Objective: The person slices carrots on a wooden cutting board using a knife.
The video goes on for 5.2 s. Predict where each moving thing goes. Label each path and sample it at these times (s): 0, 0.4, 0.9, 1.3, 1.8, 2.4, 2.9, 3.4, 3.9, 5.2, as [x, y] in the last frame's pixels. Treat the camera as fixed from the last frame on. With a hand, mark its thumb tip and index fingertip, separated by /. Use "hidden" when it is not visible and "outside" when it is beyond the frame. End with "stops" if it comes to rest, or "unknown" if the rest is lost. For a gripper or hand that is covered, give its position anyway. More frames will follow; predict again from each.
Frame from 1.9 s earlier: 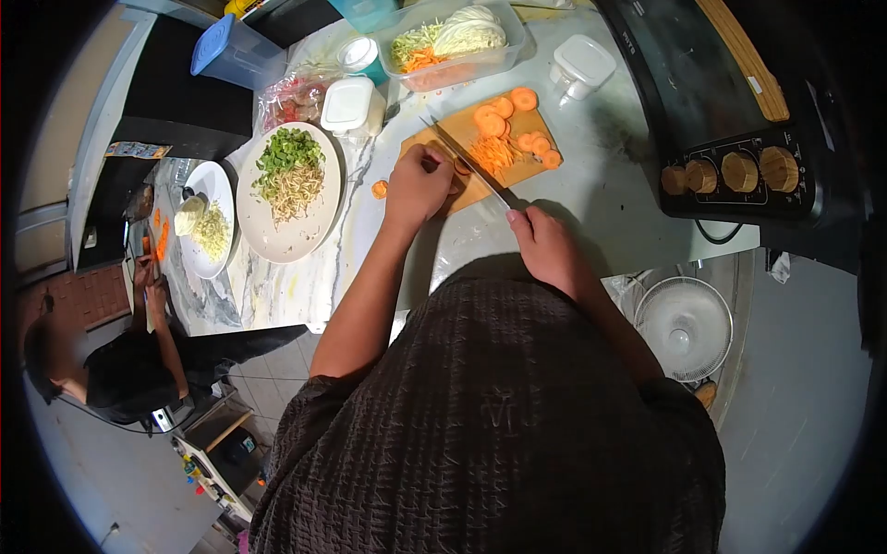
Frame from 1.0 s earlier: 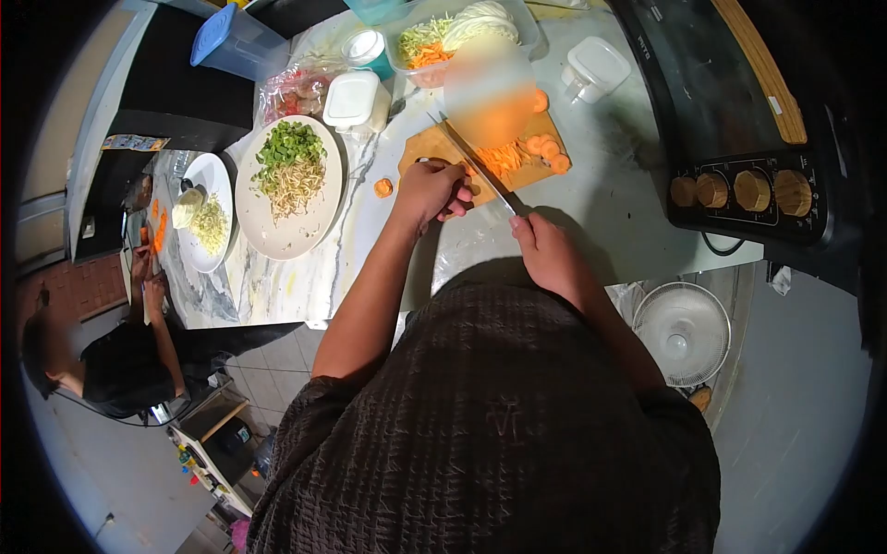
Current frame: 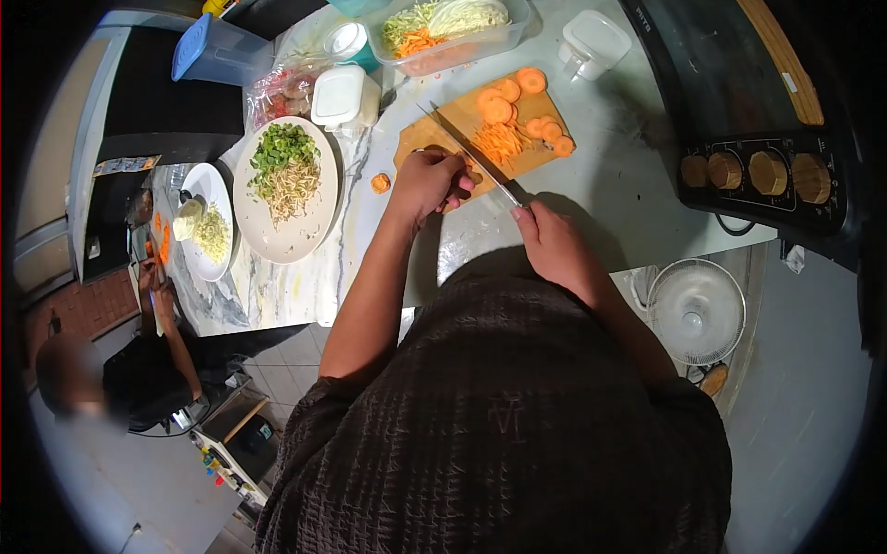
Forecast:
right hand: [518, 209]/[530, 223] [516, 207]/[527, 222] [513, 211]/[525, 223] [513, 211]/[525, 223] [509, 210]/[526, 221] [505, 205]/[524, 214] [504, 203]/[523, 212] [520, 209]/[535, 221] [516, 205]/[525, 219] [511, 197]/[533, 203]

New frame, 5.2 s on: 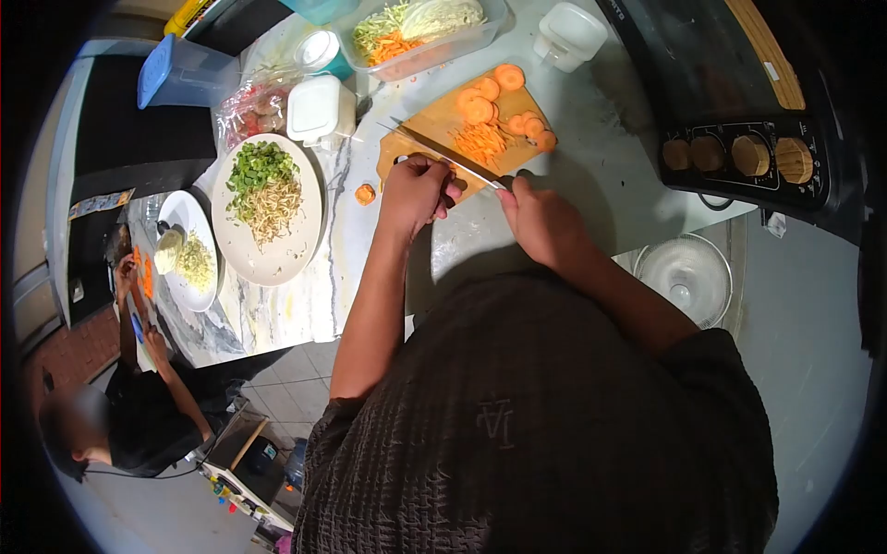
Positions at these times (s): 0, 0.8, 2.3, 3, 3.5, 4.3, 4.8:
kitchen knife: [463, 165] [476, 168] [480, 178] [476, 178] [470, 175] [465, 174] [477, 169]
right hand: [500, 196]/[521, 200] [515, 202]/[530, 216] [517, 213]/[529, 227] [515, 211]/[529, 226] [510, 211]/[527, 222] [501, 207]/[521, 211] [514, 205]/[532, 216]

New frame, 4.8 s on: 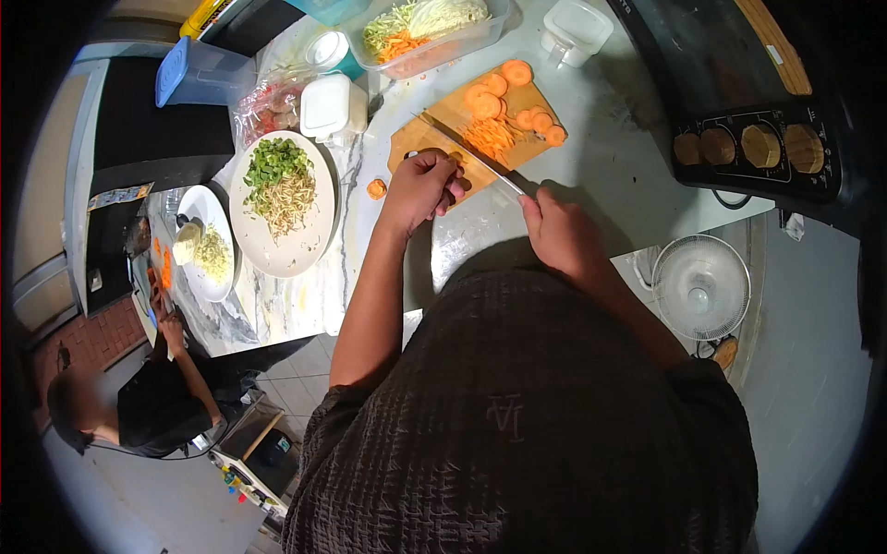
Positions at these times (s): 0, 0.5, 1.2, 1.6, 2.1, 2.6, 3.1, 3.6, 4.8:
kitchen knife: [485, 163] [486, 164] [481, 168] [478, 171] [478, 170] [481, 169] [482, 166] [482, 163] [468, 170]

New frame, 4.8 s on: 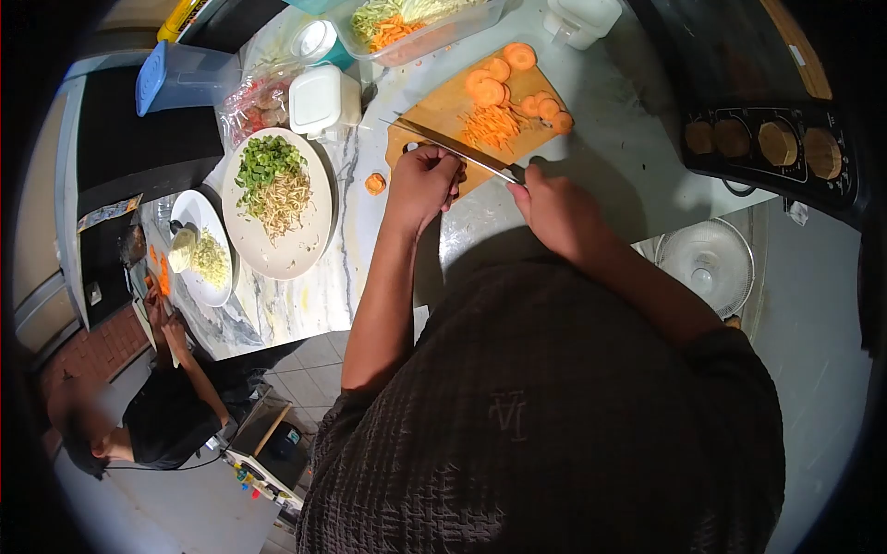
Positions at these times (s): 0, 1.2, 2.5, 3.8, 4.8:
kitchen knife: [471, 161] [492, 154] [486, 161] [474, 159] [483, 158]
right hand: [512, 189]/[535, 191] [531, 194]/[550, 203] [527, 194]/[543, 206] [514, 187]/[536, 187] [523, 192]/[545, 201]

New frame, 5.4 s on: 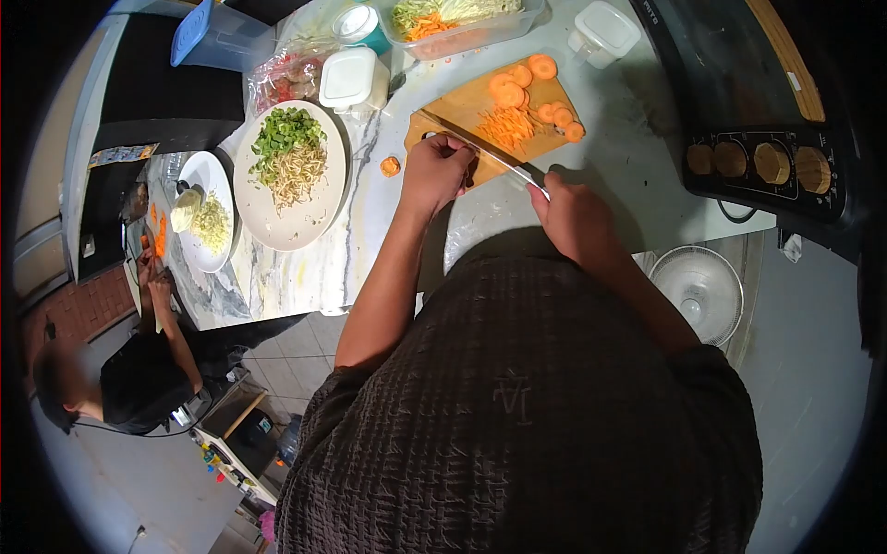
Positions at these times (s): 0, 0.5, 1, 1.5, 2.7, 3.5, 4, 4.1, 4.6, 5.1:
kitchen knife: [496, 158] [487, 153] [513, 142] [536, 160] [511, 159] [500, 147] [500, 148] [497, 149] [494, 146] [502, 144]
left hand: [473, 146]/[470, 157] [470, 148]/[467, 160] [478, 145]/[475, 157] [492, 131]/[471, 130] [442, 152]/[438, 162] [478, 149]/[462, 161] [483, 150]/[467, 160] [479, 146]/[465, 159] [479, 144]/[466, 154] [471, 139]/[470, 151]
right hand: [532, 192]/[552, 196] [518, 184]/[538, 189] [550, 186]/[571, 194] [560, 192]/[581, 193] [545, 199]/[555, 214] [521, 194]/[534, 209] [519, 196]/[535, 204] [515, 193]/[531, 201] [527, 190]/[542, 200] [529, 192]/[542, 210]

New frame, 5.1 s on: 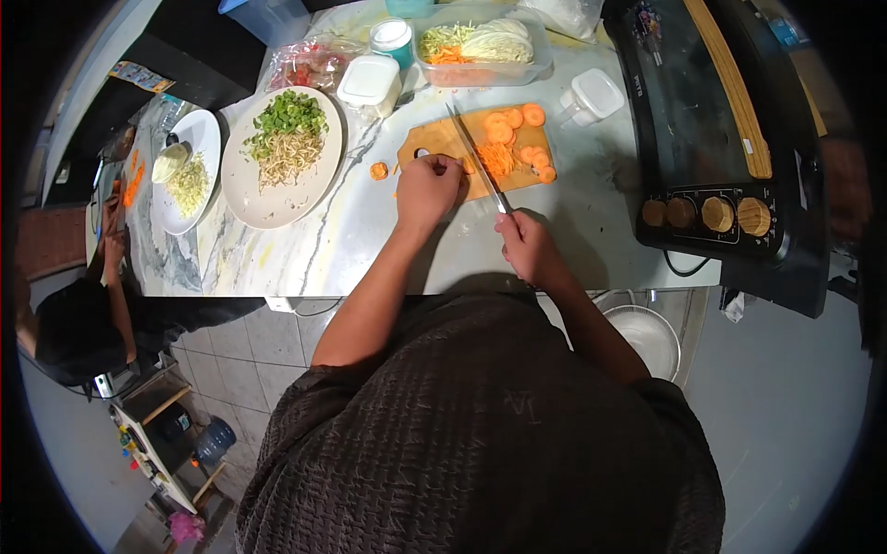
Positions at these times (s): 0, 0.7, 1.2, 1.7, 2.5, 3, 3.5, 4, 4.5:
right hand: [499, 219]/[506, 238] [502, 213]/[503, 231] [502, 214]/[503, 234] [504, 211]/[507, 232] [491, 211]/[505, 223] [484, 206]/[500, 219] [498, 215]/[514, 229] [496, 210]/[508, 227] [493, 212]/[507, 225]

